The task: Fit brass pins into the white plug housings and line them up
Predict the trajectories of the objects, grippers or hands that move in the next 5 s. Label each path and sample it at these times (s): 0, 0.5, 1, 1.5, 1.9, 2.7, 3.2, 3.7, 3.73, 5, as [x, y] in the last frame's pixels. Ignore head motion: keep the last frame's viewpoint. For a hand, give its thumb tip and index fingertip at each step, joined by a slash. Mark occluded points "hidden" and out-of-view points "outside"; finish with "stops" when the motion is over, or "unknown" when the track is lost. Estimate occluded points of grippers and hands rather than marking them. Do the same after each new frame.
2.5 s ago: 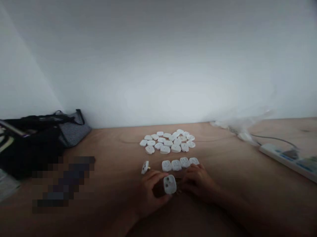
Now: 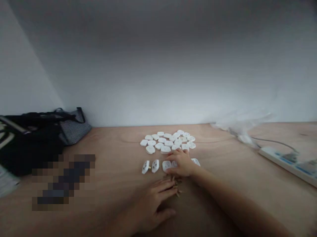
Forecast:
white plug housing: [167, 166] [181, 180] [181, 187] [183, 184] [180, 185] [179, 190] [182, 183] [180, 184] [180, 184] [178, 190]
brass pin: hidden hidden hidden [175, 190] [174, 187] [175, 192] [179, 184] [177, 184] [177, 184] hidden
left hand: [174, 214]/[181, 189] [170, 192]/[175, 183] [171, 190]/[177, 189] [173, 189]/[176, 193] [171, 186]/[170, 190] [175, 189]/[172, 187] [163, 181]/[174, 176] [161, 183]/[168, 184] [161, 183]/[168, 185] [174, 184]/[177, 179]
right hand: [166, 173]/[165, 161] [180, 192]/[179, 175] [183, 203]/[178, 180] [185, 197]/[180, 178] [182, 197]/[177, 179] [178, 204]/[175, 183] [181, 197]/[179, 176] [180, 200]/[178, 177] [180, 201]/[177, 177] [177, 208]/[176, 177]

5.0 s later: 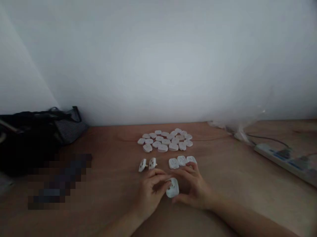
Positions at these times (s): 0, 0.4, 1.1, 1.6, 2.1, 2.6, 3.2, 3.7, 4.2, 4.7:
white plug housing: [173, 188] [172, 187] [171, 185] [170, 184] [170, 185] [172, 186] [165, 163] [162, 162] stops
white plug housing: [173, 163] [173, 163] [173, 163] [173, 163] [173, 163] [173, 163] [173, 163] [173, 163] [174, 164] [175, 181]
brass pin: hidden hidden [189, 175] [178, 180] [174, 184] [175, 187] hidden hidden hidden hidden
left hand: [170, 182]/[172, 177] [175, 202]/[175, 177] [173, 199]/[171, 176] [173, 197]/[170, 175] [174, 196]/[171, 177] [176, 199]/[173, 176] [168, 194]/[166, 191] [167, 193]/[166, 188] [168, 189]/[170, 189] [167, 190]/[165, 189]
right hand: [172, 205]/[171, 174] [175, 208]/[173, 167] [190, 178]/[188, 180] [177, 182]/[176, 183] [175, 186]/[173, 184] [175, 206]/[170, 178] [167, 169]/[166, 159] [172, 168]/[171, 155] [173, 171]/[173, 159] [175, 194]/[173, 175]

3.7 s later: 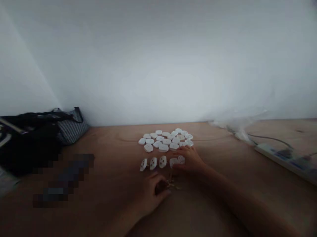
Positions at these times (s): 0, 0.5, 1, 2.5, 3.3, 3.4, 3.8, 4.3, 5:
white plug housing: [174, 163] [175, 163] [177, 180] [174, 184] [175, 184] [175, 183] [179, 174] [176, 180] [174, 186]
brass pin: hidden [173, 187] [170, 185] [170, 183] [171, 185] [172, 184] [177, 174] [173, 180] [171, 187]
brass pin: hidden hidden hidden hidden hidden hidden [170, 182] [164, 175] [170, 179]
left hand: [168, 191]/[168, 187] [169, 188]/[171, 188] [169, 189]/[167, 188] [171, 182]/[171, 183] [173, 183]/[174, 185] [172, 182]/[174, 182] [168, 183]/[171, 181] [163, 176]/[165, 178] [167, 183]/[172, 185]
right hand: [173, 168]/[172, 155] [175, 171]/[175, 159] [177, 193]/[175, 174] [173, 198]/[172, 179] [172, 198]/[172, 180] [173, 196]/[172, 178] [178, 185]/[178, 169] [176, 194]/[174, 175] [174, 201]/[170, 179]

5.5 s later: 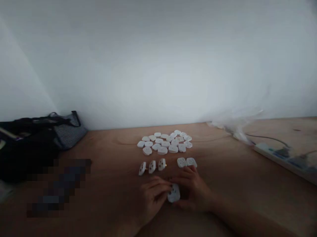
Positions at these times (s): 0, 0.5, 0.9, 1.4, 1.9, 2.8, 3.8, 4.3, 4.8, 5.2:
white plug housing: [173, 192] [173, 193] [173, 190] [169, 185] [168, 185] [169, 187] [176, 165] [170, 163] stops
white plug housing: [182, 162] [182, 162] [182, 162] [182, 162] [182, 162] [182, 162] [182, 162] [182, 162] [181, 178] [180, 181]
brass pin: [170, 192] [170, 193] [168, 190] [166, 186] [165, 186] [167, 188] hidden hidden hidden hidden
brass pin: [171, 188] [170, 187] [172, 186] [167, 181] [166, 181] hidden hidden hidden hidden hidden
left hand: [169, 189]/[174, 191] [168, 186]/[172, 179] [171, 194]/[169, 176] [170, 196]/[169, 176] [171, 197]/[168, 178] [173, 199]/[170, 181] [169, 198]/[167, 183] [170, 199]/[174, 180] [170, 196]/[175, 185] [171, 193]/[171, 188]
right hand: [173, 209]/[169, 185] [172, 210]/[168, 184] [173, 208]/[169, 181] [176, 209]/[175, 184] [179, 185]/[177, 186] [175, 186]/[172, 187] [176, 173]/[175, 162] [174, 168]/[174, 155] [181, 186]/[177, 170] [182, 190]/[179, 175]

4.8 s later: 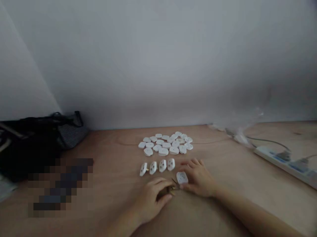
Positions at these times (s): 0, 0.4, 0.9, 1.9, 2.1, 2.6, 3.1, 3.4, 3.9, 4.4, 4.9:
white plug housing: [182, 178] [181, 181] [179, 185] [178, 186] [178, 186] [176, 187] [177, 184] [180, 179] [179, 179] [177, 186] [176, 191]
brass pin: hidden [172, 189] [170, 186] [173, 186] [173, 187] [173, 190] [173, 185] [176, 179] [176, 180] [174, 187] [173, 193]
brass pin: hidden hidden hidden hidden hidden hidden hidden hidden [169, 189] [168, 181] [173, 186]
left hand: [171, 196]/[177, 186] [172, 193]/[172, 188] [168, 185]/[172, 187] [171, 186]/[171, 190] [172, 188]/[172, 186] [173, 189]/[171, 194] [171, 185]/[171, 185] [171, 194]/[175, 191] [166, 190]/[166, 192] [164, 182]/[166, 181] [170, 187]/[174, 187]
right hand: [183, 186]/[179, 170] [183, 191]/[180, 176] [179, 198]/[177, 181] [177, 198]/[176, 181] [176, 198]/[176, 182] [176, 200]/[174, 181] [177, 194]/[175, 177] [180, 188]/[178, 172] [180, 190]/[178, 173] [178, 200]/[174, 181] [177, 208]/[172, 185]

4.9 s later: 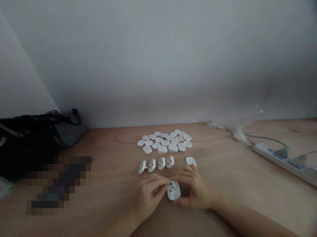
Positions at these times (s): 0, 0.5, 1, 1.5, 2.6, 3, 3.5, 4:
white plug housing: [174, 190] [173, 188] [172, 189] [164, 179] [169, 187] [170, 187] [172, 187] [182, 161]
brass pin: [171, 192] [170, 190] [169, 189] [162, 181] hidden hidden hidden hidden
brass pin: [170, 184] [171, 185] [171, 185] [161, 177] hidden hidden hidden hidden
left hand: [168, 186]/[172, 185] [171, 192]/[175, 186] [175, 205]/[173, 179] [164, 187]/[163, 173] [171, 197]/[170, 180] [173, 199]/[170, 181] [174, 202]/[171, 178] [171, 194]/[174, 181]
right hand: [174, 206]/[170, 183] [173, 204]/[169, 180] [173, 209]/[171, 181] [174, 193]/[170, 185] [177, 185]/[173, 186] [176, 188]/[174, 191] [174, 209]/[169, 178] [182, 168]/[181, 157]

